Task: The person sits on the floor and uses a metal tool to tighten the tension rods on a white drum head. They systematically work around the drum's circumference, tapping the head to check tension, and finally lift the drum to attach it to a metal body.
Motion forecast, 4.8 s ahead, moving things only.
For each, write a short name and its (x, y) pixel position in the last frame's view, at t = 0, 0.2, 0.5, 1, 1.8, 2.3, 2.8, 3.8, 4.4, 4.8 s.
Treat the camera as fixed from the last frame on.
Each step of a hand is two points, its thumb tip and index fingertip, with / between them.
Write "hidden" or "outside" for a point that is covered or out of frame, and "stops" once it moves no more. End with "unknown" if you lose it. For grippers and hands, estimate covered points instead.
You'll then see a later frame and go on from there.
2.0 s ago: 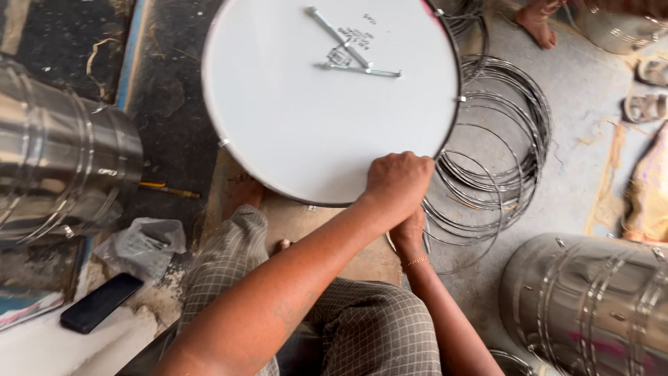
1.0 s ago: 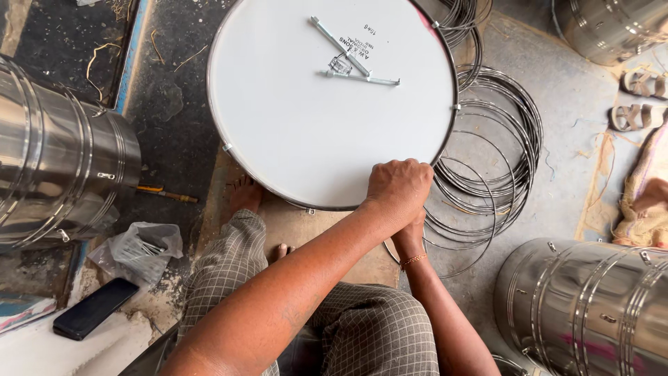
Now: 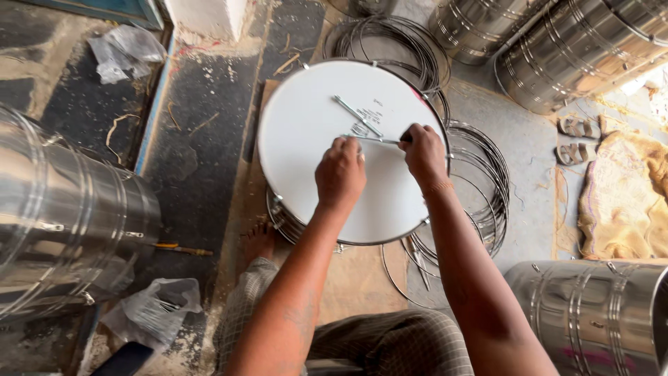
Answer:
silver tension rod: (374, 140) (381, 153) (352, 144) (345, 147) (339, 149) (338, 150) (343, 158) (350, 171) (356, 142) (356, 158)
left hand: (364, 156)/(357, 146) (370, 168)/(366, 155) (369, 152)/(362, 149) (358, 148)/(350, 151) (350, 150)/(339, 162) (348, 150)/(334, 161) (356, 158)/(341, 169) (367, 157)/(346, 167) (375, 146)/(352, 160) (372, 162)/(350, 173)
right hand: (400, 139)/(405, 136) (398, 148)/(401, 144) (373, 165)/(387, 150) (350, 186)/(363, 170) (364, 196)/(353, 175) (359, 195)/(351, 174) (355, 193)/(352, 176) (349, 198)/(369, 201) (357, 180)/(358, 177) (365, 187)/(363, 176)

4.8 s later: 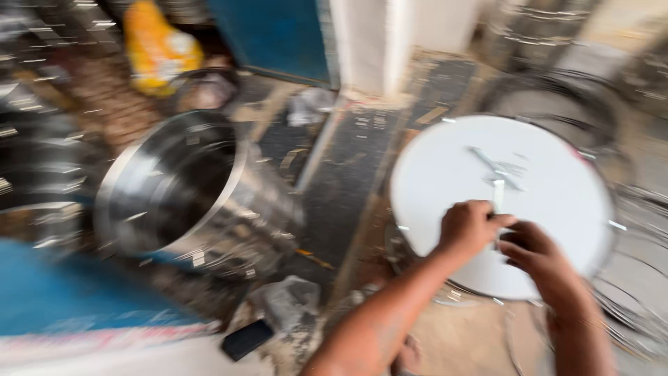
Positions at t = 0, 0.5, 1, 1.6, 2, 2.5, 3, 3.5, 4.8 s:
steel drum with white head: (501, 207) (486, 204) (476, 197) (502, 206) (502, 206) (502, 206) (494, 201) (487, 200) (477, 201)
silver tension rod: (498, 212) (550, 277) (590, 237) (582, 284) (583, 287) (544, 289) (526, 282) hidden hidden
left hand: (513, 219)/(486, 226) (387, 177)/(375, 168) (398, 239)/(384, 244) (545, 303)/(532, 302) (553, 310)/(541, 306) (537, 259)/(532, 246) (537, 273)/(532, 262) (545, 281)/(534, 273) (542, 284)/(530, 280)
right hand: (502, 243)/(500, 232) (541, 290)/(538, 299) (575, 244)/(583, 245) (589, 277)/(578, 270) (590, 287)/(586, 283) (537, 286)/(545, 290) (522, 284)/(531, 285) (497, 317)/(498, 312) (497, 289)/(509, 290)

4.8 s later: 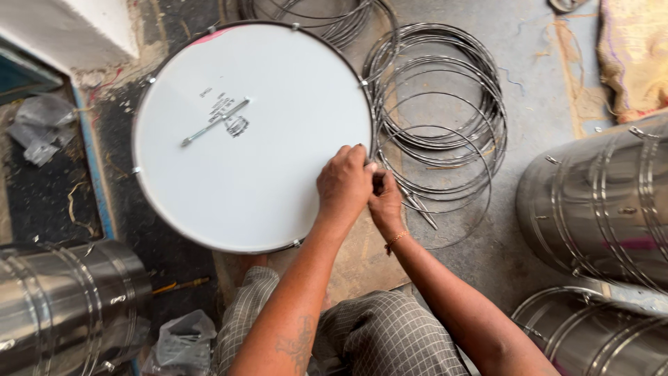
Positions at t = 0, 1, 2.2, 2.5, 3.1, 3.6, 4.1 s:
steel drum with white head: (254, 138) (253, 136) (255, 144) (254, 143) (252, 143) (245, 156) (245, 156)
silver tension rod: (216, 122) (216, 122) (216, 122) (216, 122) (216, 122) (216, 122) (238, 145)
left hand: (374, 164)/(363, 168) (376, 165)/(364, 165) (374, 171)/(362, 167) (376, 169)/(362, 169) (376, 166)/(365, 167) (313, 132)/(307, 121) (254, 149)/(248, 149)
right hand: (359, 182)/(369, 174) (370, 196)/(377, 170) (370, 189)/(378, 186) (373, 187)/(377, 184) (371, 188)/(379, 181) (383, 212)/(386, 194) (294, 206)/(304, 187)

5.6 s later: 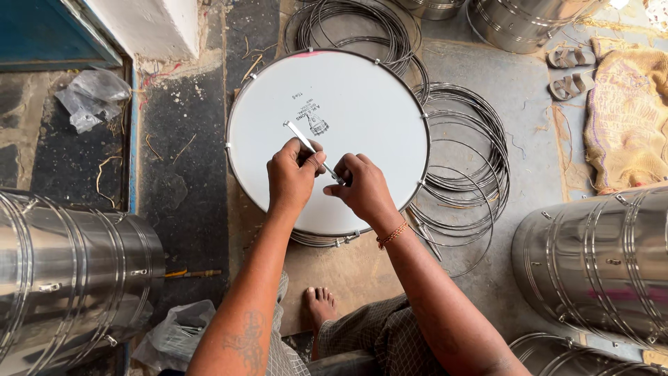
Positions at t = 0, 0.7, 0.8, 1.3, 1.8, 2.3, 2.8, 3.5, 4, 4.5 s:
steel drum with white head: (328, 143) (328, 143) (328, 143) (319, 137) (304, 141) (315, 141) (317, 128) (320, 125) stops
silver tension rod: (314, 153) (343, 142) (374, 129) (398, 184) (424, 131) (440, 136) (402, 197) (395, 194) (389, 197) hidden
left hand: (322, 153)/(320, 153) (313, 148)/(290, 137) (307, 168)/(278, 148) (224, 147)/(218, 139) (261, 221)/(247, 227) (360, 228)/(355, 215) (385, 185)/(369, 186) (384, 185)/(370, 188) (388, 184)/(371, 187) (392, 189)/(374, 187)
right hand: (328, 191)/(344, 177) (336, 172)/(331, 168) (361, 156)/(355, 153) (397, 209)/(400, 205) (413, 129)/(424, 130) (428, 148)/(423, 156) (390, 204)/(401, 201) (381, 202)/(389, 193) (380, 205)/(389, 197) (385, 225)/(387, 219)

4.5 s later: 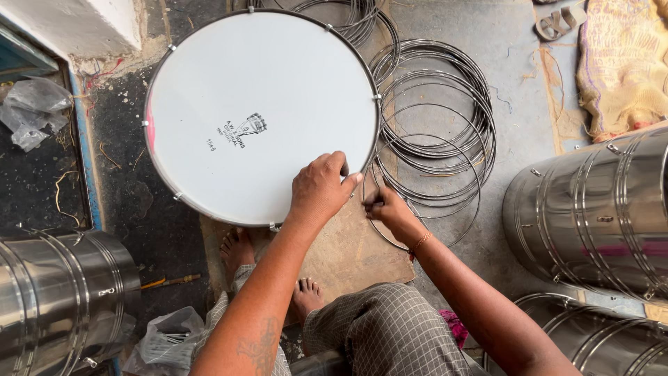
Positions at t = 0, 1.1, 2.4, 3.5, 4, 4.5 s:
left hand: (360, 177)/(340, 177) (360, 184)/(341, 179) (359, 185)/(340, 181) (361, 182)/(340, 177) (363, 181)/(342, 175) (351, 176)/(323, 171)
right hand: (365, 209)/(367, 201) (340, 206)/(348, 197) (364, 187)/(368, 182) (342, 203)/(351, 195) (343, 202)/(352, 193) (371, 244)/(371, 225)

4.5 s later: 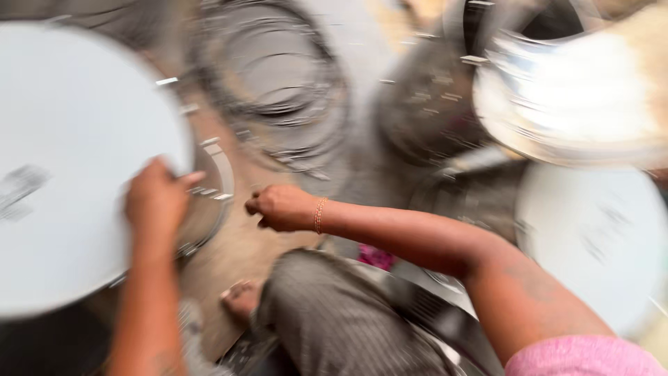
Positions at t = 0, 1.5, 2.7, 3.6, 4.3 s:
steel drum with white head: (57, 169) (45, 164) (58, 161) (55, 154) (66, 149)
small metal wrench: hidden (249, 223) (246, 225) (273, 152) (190, 46)
left hand: (203, 176)/(169, 184) (200, 178)/(188, 182) (206, 179)/(190, 184) (48, 196)/(15, 186) (103, 261)/(112, 281)
right hand: (262, 227)/(253, 210) (247, 227)/(254, 223) (244, 231)/(247, 230) (261, 148)/(269, 151) (186, 57)/(203, 67)

